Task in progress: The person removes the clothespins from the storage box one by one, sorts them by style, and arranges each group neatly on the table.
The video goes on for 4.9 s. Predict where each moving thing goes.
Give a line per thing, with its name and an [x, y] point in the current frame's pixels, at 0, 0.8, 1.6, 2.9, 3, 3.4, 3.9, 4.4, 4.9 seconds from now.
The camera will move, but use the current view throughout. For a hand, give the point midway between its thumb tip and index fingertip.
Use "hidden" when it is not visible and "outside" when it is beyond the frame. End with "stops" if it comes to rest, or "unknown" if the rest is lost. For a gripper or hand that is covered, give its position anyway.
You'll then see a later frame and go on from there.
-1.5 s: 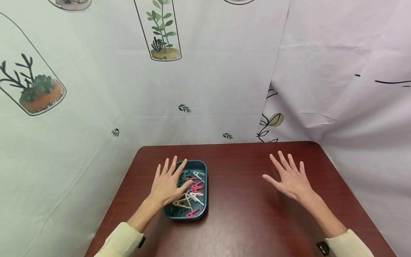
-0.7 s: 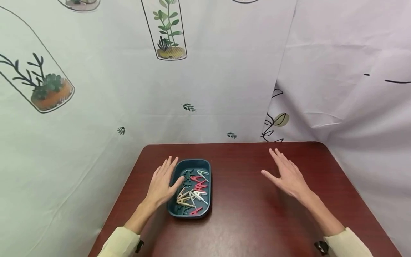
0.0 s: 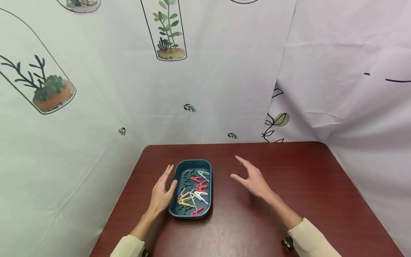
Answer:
pale pink clothespin: [184, 195] [184, 195] [184, 195] [184, 195] [183, 195] [183, 194] [181, 192] [183, 185] [190, 173]
right hand: [231, 167] [205, 171] [185, 172] [180, 194] [180, 195] [179, 196] [178, 194] [181, 185] [189, 172]

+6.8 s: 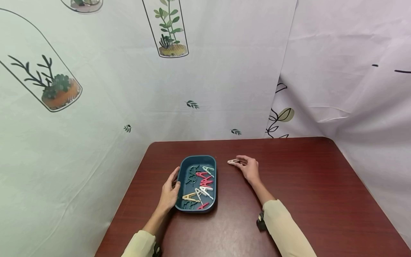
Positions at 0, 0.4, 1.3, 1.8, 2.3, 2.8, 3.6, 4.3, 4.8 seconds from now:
right hand: [234, 161] [236, 163] [239, 165] [240, 167] [240, 168] [242, 165] [217, 153] [187, 175] [186, 189]

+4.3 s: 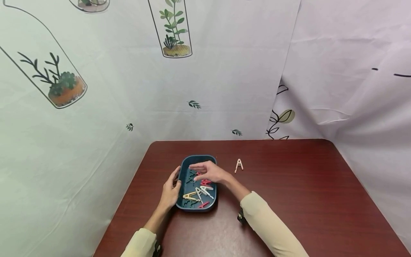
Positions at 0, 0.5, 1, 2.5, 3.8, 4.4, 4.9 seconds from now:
yellow clothespin: [189, 196] [189, 196] [189, 196] [191, 194] [209, 172] [236, 163] [251, 160]
right hand: [189, 174] [187, 188] [188, 193] [186, 190] [206, 167] [236, 161] [253, 158]

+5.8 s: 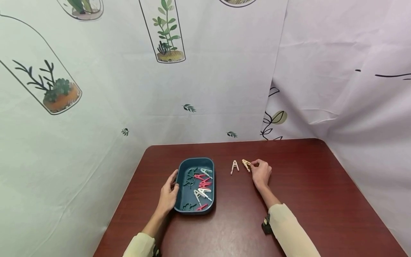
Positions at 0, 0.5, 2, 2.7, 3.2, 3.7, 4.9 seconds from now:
mint green clothespin: [206, 172] [206, 172] [206, 172] [206, 172] [206, 172] [206, 172] [196, 172]
right hand: [249, 165] [250, 169] [254, 160] [221, 151] [201, 163] [203, 172] [197, 174]

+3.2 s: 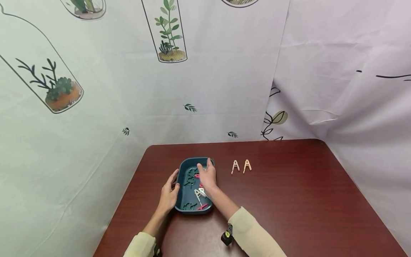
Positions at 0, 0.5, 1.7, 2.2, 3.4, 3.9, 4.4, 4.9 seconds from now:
mint green clothespin: [206, 172] [206, 172] [197, 172] [197, 166] [245, 159] [260, 163] stops
right hand: [202, 162] [203, 171] [198, 173] [199, 165] [248, 155] [264, 162] [263, 165] [263, 166]

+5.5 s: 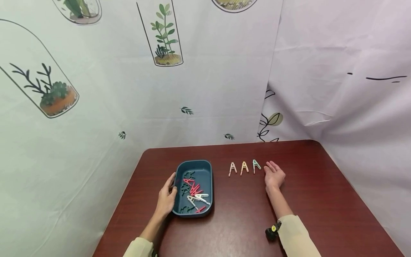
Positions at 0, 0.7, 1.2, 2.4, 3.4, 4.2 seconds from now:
right hand: [266, 165] [260, 168] [260, 168] [229, 155] [187, 196] [191, 199]

